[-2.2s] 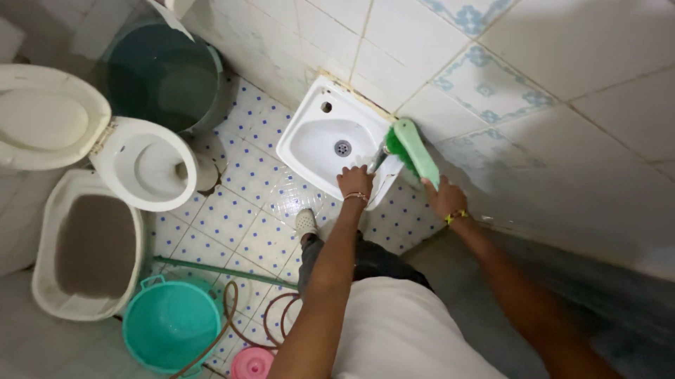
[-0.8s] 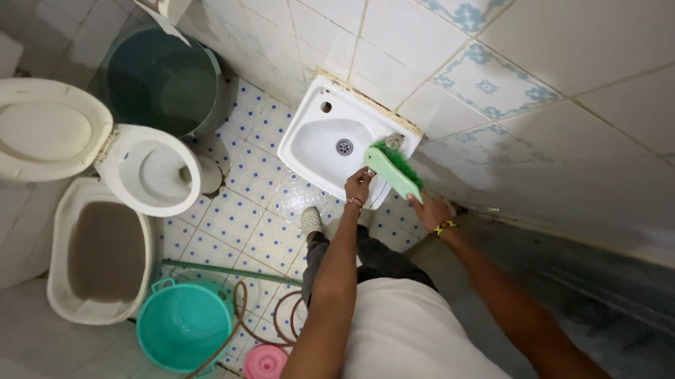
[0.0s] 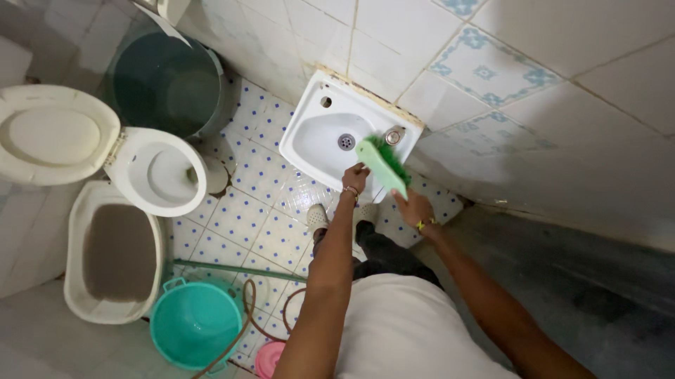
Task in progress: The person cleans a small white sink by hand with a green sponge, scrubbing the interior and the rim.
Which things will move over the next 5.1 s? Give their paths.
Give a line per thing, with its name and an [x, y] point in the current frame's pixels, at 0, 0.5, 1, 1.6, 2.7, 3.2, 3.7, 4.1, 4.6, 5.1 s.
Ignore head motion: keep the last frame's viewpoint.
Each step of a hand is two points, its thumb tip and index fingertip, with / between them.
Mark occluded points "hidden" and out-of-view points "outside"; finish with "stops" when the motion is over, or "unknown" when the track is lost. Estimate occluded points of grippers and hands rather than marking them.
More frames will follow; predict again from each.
green scrub brush: [383, 166] [382, 148] [393, 149] [401, 147] [411, 165] [414, 138] [392, 110] [352, 102] [334, 104] [335, 109]
chrome swivel faucet: [386, 144] [388, 141] [388, 132] hidden [400, 137] [403, 140] stops
left hand: [367, 168]/[365, 164] [347, 167]/[346, 161] [377, 157]/[372, 156] [374, 152]/[375, 154] [377, 155]/[376, 149] [409, 178]/[403, 167] [297, 187]/[290, 174] [279, 175]/[280, 163] [278, 186]/[276, 172] [275, 189]/[280, 177]
right hand: [395, 190]/[402, 193] [398, 174]/[407, 176] [409, 171]/[420, 177] [422, 168]/[432, 173] [424, 190]/[430, 196] [420, 172]/[431, 172] [408, 129]/[425, 116] [362, 131]/[381, 126] [340, 131]/[357, 136] [343, 136]/[360, 136]

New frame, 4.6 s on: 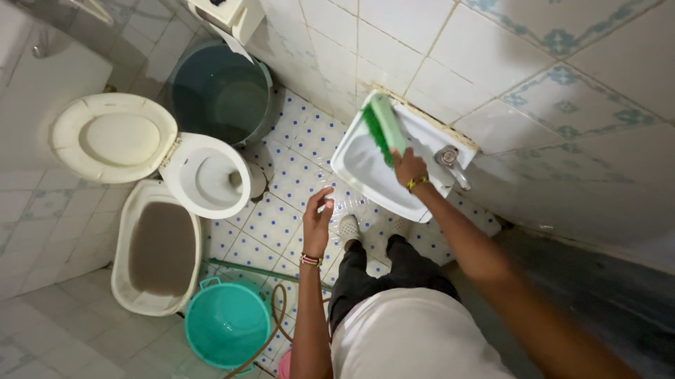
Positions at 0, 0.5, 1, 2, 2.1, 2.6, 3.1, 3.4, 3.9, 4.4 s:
green scrub brush: [386, 126] [386, 131] [392, 130] [392, 129] [401, 136] [402, 133] [382, 128] [385, 123] [429, 124] [372, 111]
left hand: [331, 202]/[330, 189] [329, 206]/[335, 195] [331, 213]/[333, 202] [339, 215]/[341, 203] [337, 215]/[338, 203] [334, 214]/[337, 201] [343, 209]/[346, 196] [339, 210]/[342, 197] [331, 211]/[333, 197] [314, 223]/[315, 209]
right hand: [390, 153]/[404, 158] [391, 158]/[407, 159] [400, 159]/[418, 156] [402, 158]/[420, 159] [406, 159]/[424, 161] [405, 153]/[422, 158] [383, 152]/[394, 160] [388, 148]/[403, 152] [439, 150]/[459, 139] [387, 131]/[403, 119]

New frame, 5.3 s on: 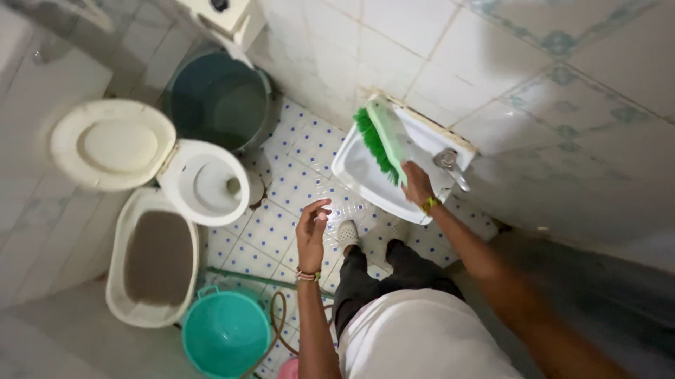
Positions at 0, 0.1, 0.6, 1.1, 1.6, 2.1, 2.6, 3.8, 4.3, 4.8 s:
green scrub brush: [384, 140] [403, 148] [524, 181] [497, 183] [498, 177] [483, 177] [449, 222] [461, 179] [433, 150] [425, 144]
chrome swivel faucet: [454, 169] [454, 169] [459, 164] [440, 164] [430, 163] [410, 160] stops
left hand: [326, 213]/[328, 202] [344, 201]/[347, 195] [476, 175]/[463, 184] [437, 177]/[428, 169] [418, 181]/[406, 171] [379, 225]/[379, 218] [364, 230]/[366, 222] [332, 254]/[334, 243] [350, 242]/[351, 231] [338, 249]/[336, 237]
right hand: [406, 162]/[401, 173] [425, 175]/[415, 186] [537, 221]/[529, 226] [518, 200]/[531, 212] [507, 193]/[532, 200] [493, 191]/[519, 199] [471, 220]/[496, 231] [477, 189]/[479, 213] [458, 158]/[475, 173] [452, 152]/[467, 170]

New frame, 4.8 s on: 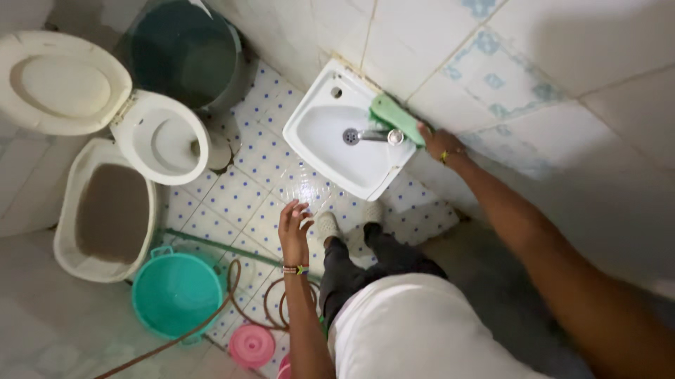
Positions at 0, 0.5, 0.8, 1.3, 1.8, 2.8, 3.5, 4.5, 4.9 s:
green scrub brush: [398, 119] [401, 124] [420, 139] [412, 133] [412, 138] [400, 171] [399, 154] [393, 165] [393, 170]
left hand: [298, 212]/[298, 201] [291, 210]/[301, 195] [277, 207]/[291, 190] [253, 230]/[269, 211] [231, 234]/[249, 213] [262, 214]/[283, 196] [251, 215]/[274, 198] [231, 208]/[257, 185] [228, 183]/[252, 159]
right hand: [422, 128]/[436, 149] [424, 132]/[437, 153] [438, 146]/[453, 172] [433, 138]/[451, 162] [431, 146]/[446, 166] [381, 180]/[387, 195] [371, 157]/[373, 175] [372, 171]/[386, 187] [371, 181]/[380, 193]

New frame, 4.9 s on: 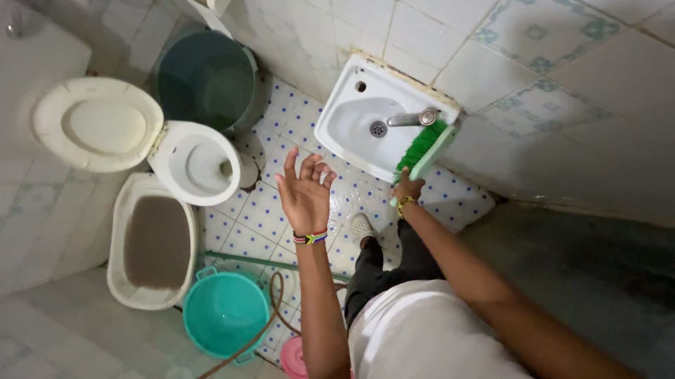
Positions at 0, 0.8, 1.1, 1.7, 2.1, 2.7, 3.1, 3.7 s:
green scrub brush: [426, 152] [395, 148] [388, 139] [377, 138] [357, 141] [372, 160] [339, 148] [343, 146]
left hand: [275, 175]/[296, 149] [280, 176]/[298, 152] [260, 203]/[276, 179] [250, 216]/[264, 192] [258, 203]/[272, 180] [248, 212]/[262, 187] [245, 225]/[258, 200] [244, 226]/[259, 200]
right hand: [404, 165]/[414, 177] [402, 155]/[415, 151] [397, 154]/[410, 141] [379, 145]/[387, 142] [369, 138]/[387, 148] [390, 171]/[407, 165] [361, 169]/[378, 159] [366, 166]/[380, 148]

